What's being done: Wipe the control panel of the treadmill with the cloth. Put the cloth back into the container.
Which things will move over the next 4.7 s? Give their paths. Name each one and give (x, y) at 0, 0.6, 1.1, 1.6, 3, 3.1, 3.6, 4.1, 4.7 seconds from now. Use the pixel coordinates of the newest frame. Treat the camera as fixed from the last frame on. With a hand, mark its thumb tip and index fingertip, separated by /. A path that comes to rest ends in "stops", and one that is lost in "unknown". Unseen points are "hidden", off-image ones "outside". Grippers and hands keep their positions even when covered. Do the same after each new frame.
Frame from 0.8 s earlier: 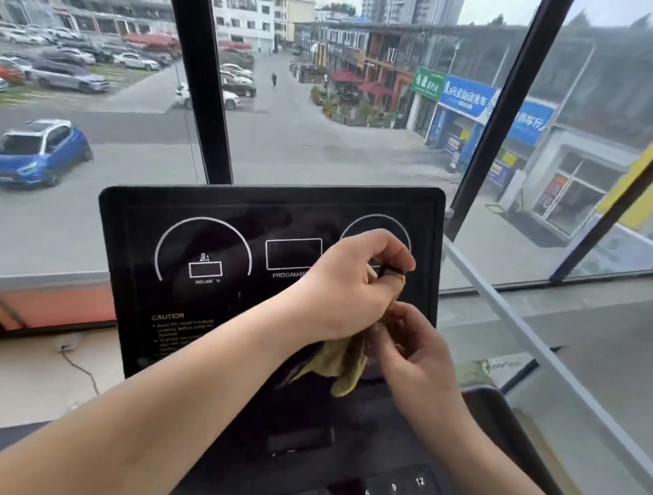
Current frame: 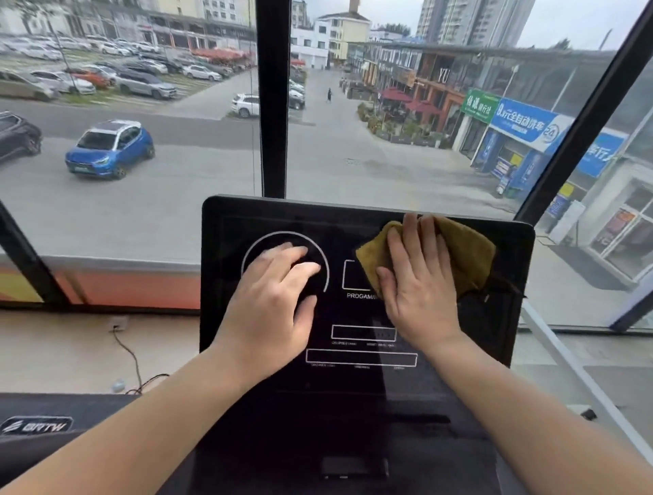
yellow and dark gray cloth: (439, 257) (267, 309) (464, 301) (411, 389) outside outside (386, 484) outside outside
left hand: (308, 301)/(313, 269) (173, 342)/(181, 308) (311, 340)/(326, 318) (291, 435)/(292, 440) outside outside outside outside/(392, 484) outside
right hand: (385, 264)/(398, 229) (233, 346)/(219, 300) (426, 297)/(449, 262) (366, 372)/(408, 348) outside/(449, 490) outside/(470, 461) (331, 482)/(329, 439) outside outside

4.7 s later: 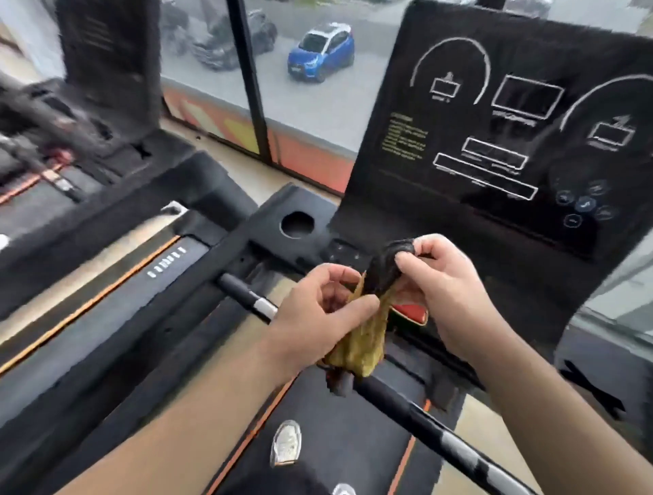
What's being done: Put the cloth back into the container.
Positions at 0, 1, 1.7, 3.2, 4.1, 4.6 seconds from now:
yellow and dark gray cloth: (365, 322) hidden hidden hidden outside outside

